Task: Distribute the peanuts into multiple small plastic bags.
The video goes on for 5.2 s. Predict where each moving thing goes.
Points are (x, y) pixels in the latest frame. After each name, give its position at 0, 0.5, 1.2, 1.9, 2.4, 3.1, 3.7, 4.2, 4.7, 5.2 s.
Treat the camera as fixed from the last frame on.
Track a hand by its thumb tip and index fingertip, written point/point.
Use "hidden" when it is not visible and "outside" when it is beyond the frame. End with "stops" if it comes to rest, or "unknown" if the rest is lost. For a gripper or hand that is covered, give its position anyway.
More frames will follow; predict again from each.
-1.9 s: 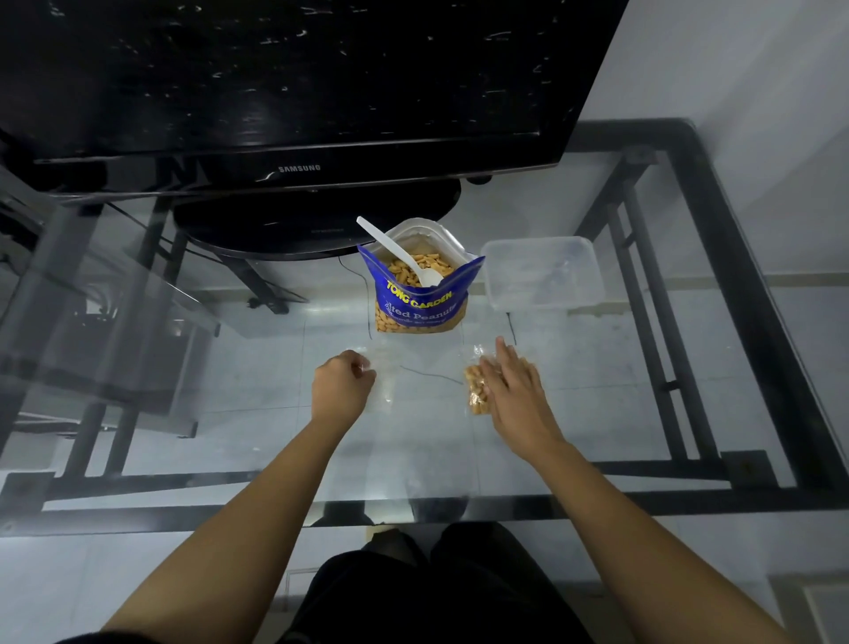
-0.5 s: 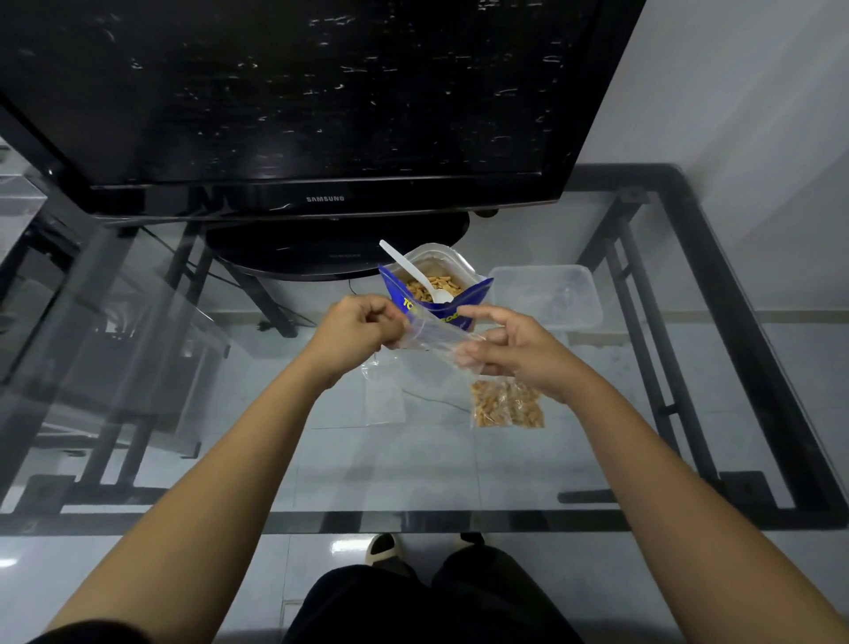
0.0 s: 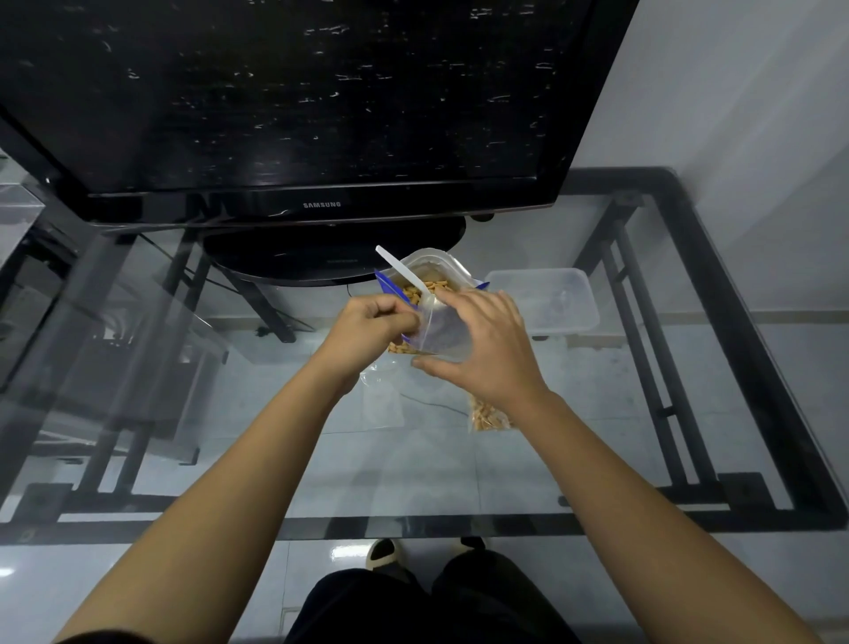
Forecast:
white plastic spoon: (406, 274) (406, 274) (405, 278) (414, 279) (385, 239) (425, 262) (418, 280) (394, 275) (382, 236) (429, 201)
small clear plastic bag: (446, 332) (480, 310) (478, 302) (492, 291) (462, 272) (481, 284) (489, 287) (492, 277) (460, 272) (455, 260)
left hand: (413, 325)/(421, 330) (381, 240)/(370, 254) (384, 247)/(386, 262) (363, 255)/(373, 263) (330, 207)/(342, 213) (417, 261)/(416, 260) (389, 251)/(401, 268) (347, 251)/(361, 260) (331, 202)/(344, 210) (426, 141)/(424, 164)
right hand: (411, 360)/(436, 295) (447, 320)/(467, 289) (450, 314)/(464, 286) (467, 302)/(483, 275) (433, 290)/(458, 260) (456, 283)/(476, 271) (460, 289)/(474, 272) (462, 289)/(484, 265) (435, 286)/(457, 259) (424, 267)/(453, 241)

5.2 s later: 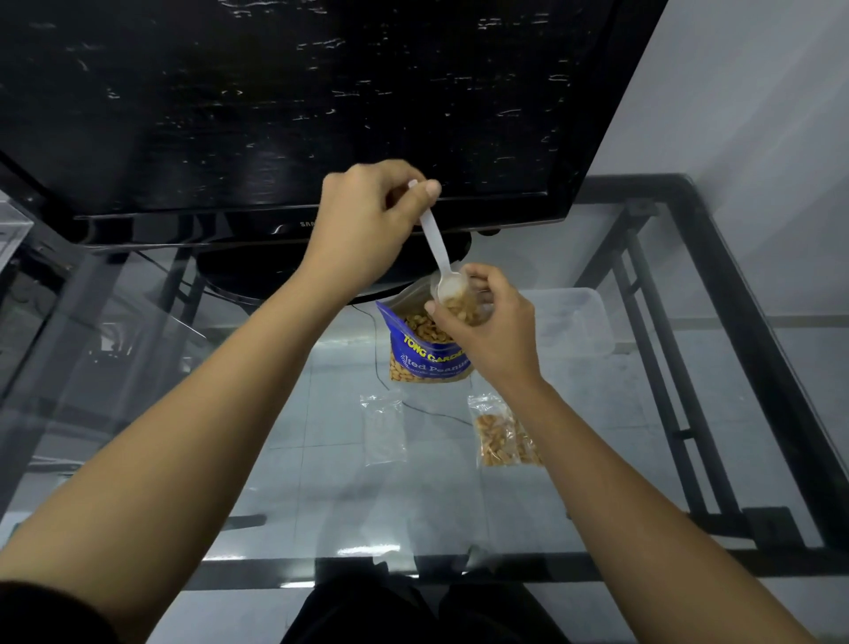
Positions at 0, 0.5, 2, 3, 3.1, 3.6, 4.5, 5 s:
white plastic spoon: (435, 242) (392, 201) (414, 315) (414, 315) (414, 315) (414, 315) (429, 320) (389, 303)
small clear plastic bag: (463, 301) (463, 315) (464, 428) stops
small clear plastic bag: (383, 429) (383, 429) (425, 404) (440, 400) (454, 398) (472, 373) (494, 347) (487, 320)
left hand: (430, 173)/(428, 196) (357, 140)/(366, 163) (403, 386)/(412, 389) (404, 389)/(407, 363) (411, 388)/(402, 361) (377, 305)/(355, 304) (387, 285)/(398, 301) (336, 279)/(346, 290)
right hand: (429, 303)/(460, 273) (475, 310)/(493, 289) (445, 406)/(473, 365) (471, 388)/(501, 330) (435, 419)/(465, 338) (437, 389)/(458, 342) (467, 360)/(483, 318) (455, 335)/(479, 291)

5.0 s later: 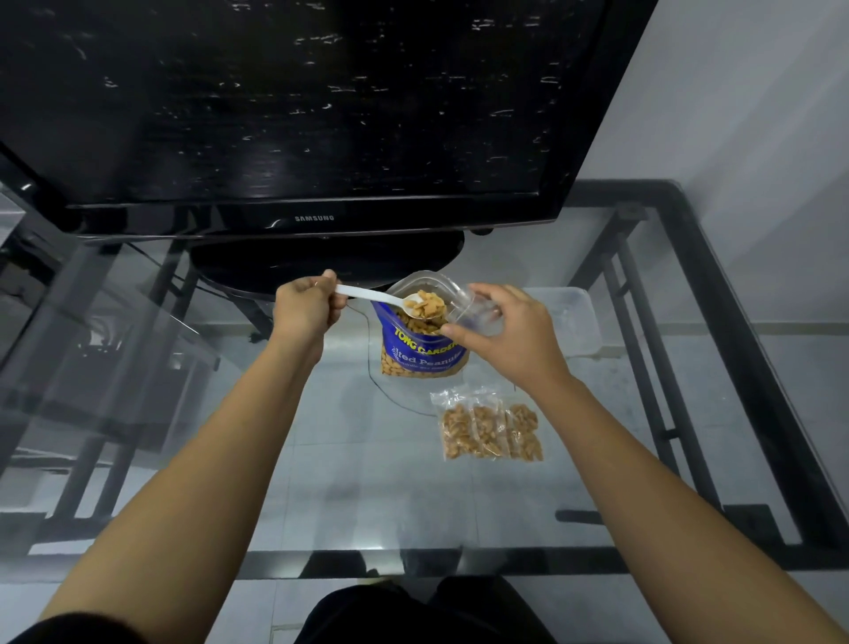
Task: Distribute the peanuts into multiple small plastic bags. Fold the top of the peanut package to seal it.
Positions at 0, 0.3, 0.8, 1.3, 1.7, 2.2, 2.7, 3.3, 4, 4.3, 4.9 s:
white plastic spoon: (381, 296) (372, 270) (426, 248) (415, 287) (409, 310) (405, 313) (410, 301) (373, 254) (423, 206) (353, 230) (344, 387)
small clear plastic bag: (476, 313) (455, 299) (448, 303) (473, 308) (479, 312) (485, 320) (496, 314) (452, 299) (461, 297) (468, 328) (430, 427)
left hand: (329, 271)/(339, 282) (321, 237)/(331, 249) (425, 190)/(421, 204) (408, 281)/(403, 285) (399, 267)/(395, 276) (382, 271)/(387, 286) (358, 270)/(371, 281) (324, 214)/(337, 227) (407, 155)/(408, 164) (266, 212)/(285, 220) (350, 425)/(346, 413)
right hand: (445, 327)/(470, 286) (425, 314)/(455, 274) (415, 309)/(448, 265) (445, 311)/(473, 279) (450, 312)/(477, 280) (453, 314)/(479, 282) (467, 305)/(490, 276) (430, 309)/(448, 267) (452, 289)/(468, 253) (454, 320)/(462, 313) (432, 417)/(427, 390)

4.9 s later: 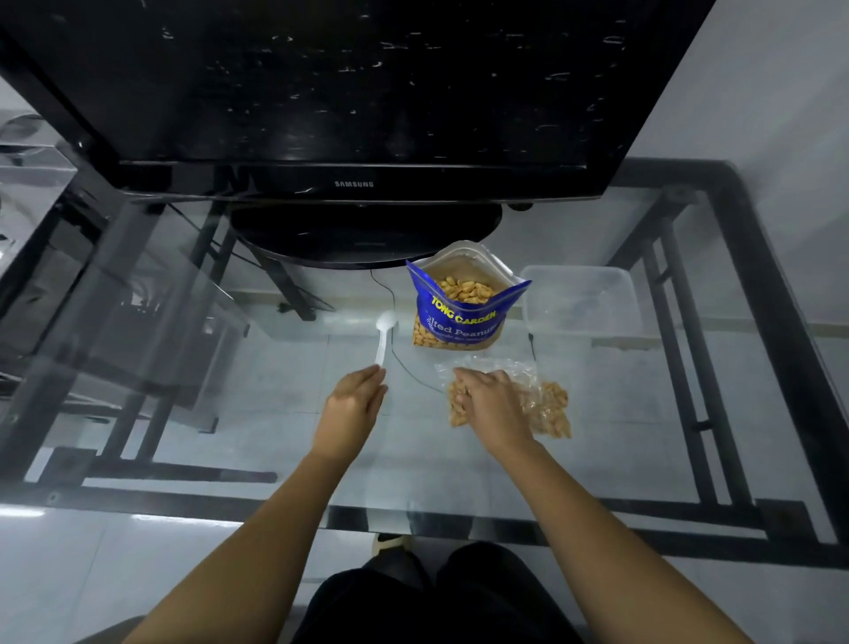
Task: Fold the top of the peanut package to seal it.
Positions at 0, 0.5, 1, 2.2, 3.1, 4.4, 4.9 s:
white plastic spoon: (382, 348) (385, 349) (384, 366) stops
left hand: (382, 390)/(378, 378) (382, 379)/(378, 364) (427, 276)/(430, 242) (445, 287)/(442, 273) (488, 281)/(482, 273) (468, 281)/(467, 264) (466, 273)/(460, 267)
right hand: (462, 389)/(457, 362) (463, 416)/(461, 393) (498, 300)/(515, 258) (513, 281)/(514, 282) (511, 282)/(510, 278) (484, 279)/(485, 274) (482, 276)/(484, 273)

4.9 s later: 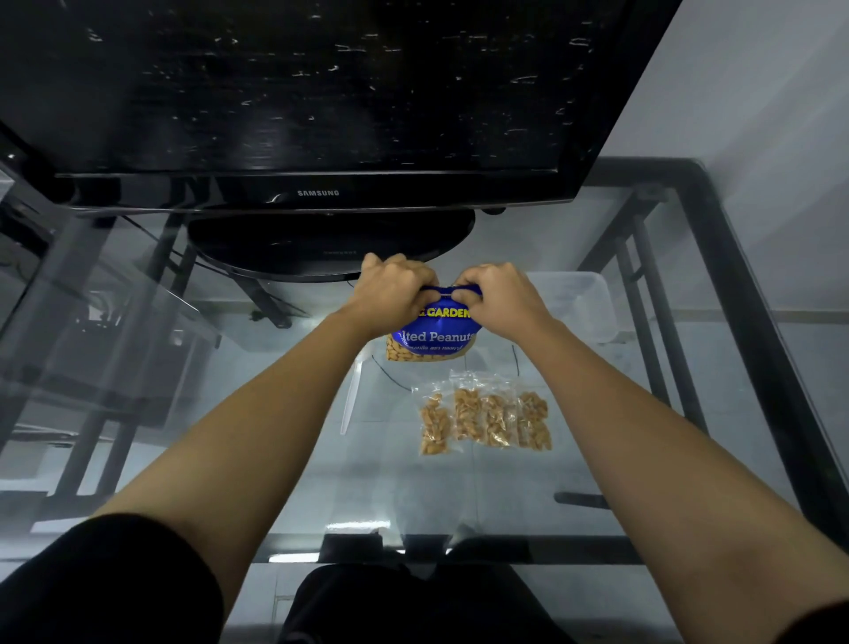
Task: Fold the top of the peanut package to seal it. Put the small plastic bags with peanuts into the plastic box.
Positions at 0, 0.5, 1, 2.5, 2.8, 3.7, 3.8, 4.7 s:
small clear plastic bag: (468, 409) (468, 409) (468, 409) (468, 409) (468, 409) (468, 409) (468, 409) (557, 419)
small clear plastic bag: (434, 420) (434, 420) (434, 420) (504, 432) (495, 422) (498, 420) (486, 404) (452, 422)
left hand: (438, 287)/(432, 279) (376, 289)/(377, 278) (417, 413)/(404, 401) (483, 411)/(475, 393) (482, 389)/(486, 384) (476, 394)/(473, 395) (481, 416)/(480, 406) (456, 421)/(423, 396)
right hand: (455, 290)/(457, 285) (475, 293)/(477, 287) (465, 403)/(463, 379) (506, 390)/(494, 391) (513, 380)/(506, 380) (512, 373)/(503, 380) (509, 370)/(496, 376) (560, 407)/(553, 395)

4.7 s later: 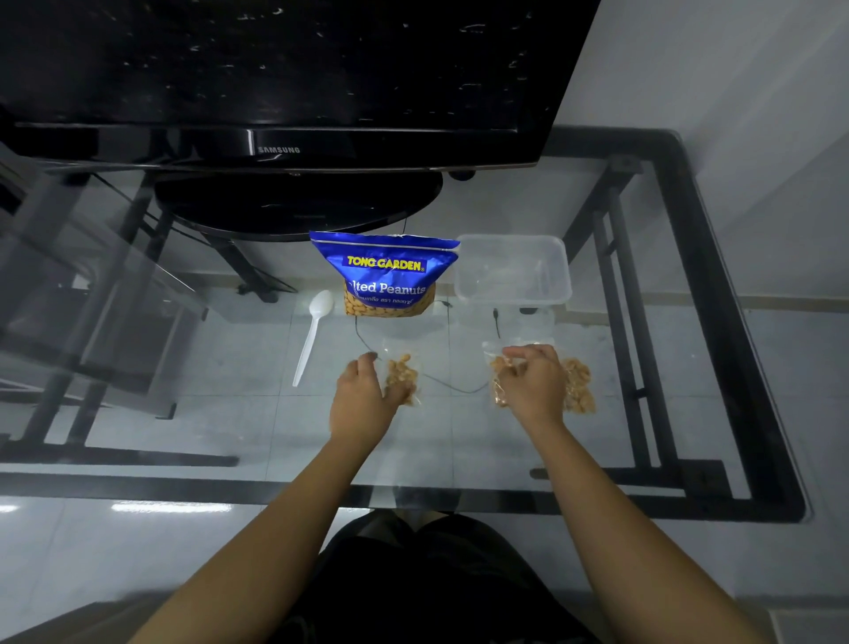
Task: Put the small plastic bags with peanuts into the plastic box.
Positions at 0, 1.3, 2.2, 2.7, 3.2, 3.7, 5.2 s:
small clear plastic bag: (505, 377) (468, 360) (423, 374) (436, 382) stops
small clear plastic bag: (548, 381) (548, 381) (534, 371) (474, 377) (478, 384) (483, 379) (448, 376)
small clear plastic bag: (573, 385) (573, 385) (573, 385) (573, 385) (573, 385) (573, 385) (523, 368)
left hand: (403, 375)/(374, 351) (452, 333)/(435, 343) (424, 384)/(418, 373) (460, 344)/(465, 338) (478, 347)/(475, 353) (479, 359)/(472, 361) (503, 355)/(506, 355)
right hand: (507, 365)/(502, 353) (484, 325)/(480, 330) (536, 377)/(537, 359) (487, 354)/(497, 343) (493, 344)/(485, 349) (509, 338)/(497, 342) (570, 382)/(574, 348)

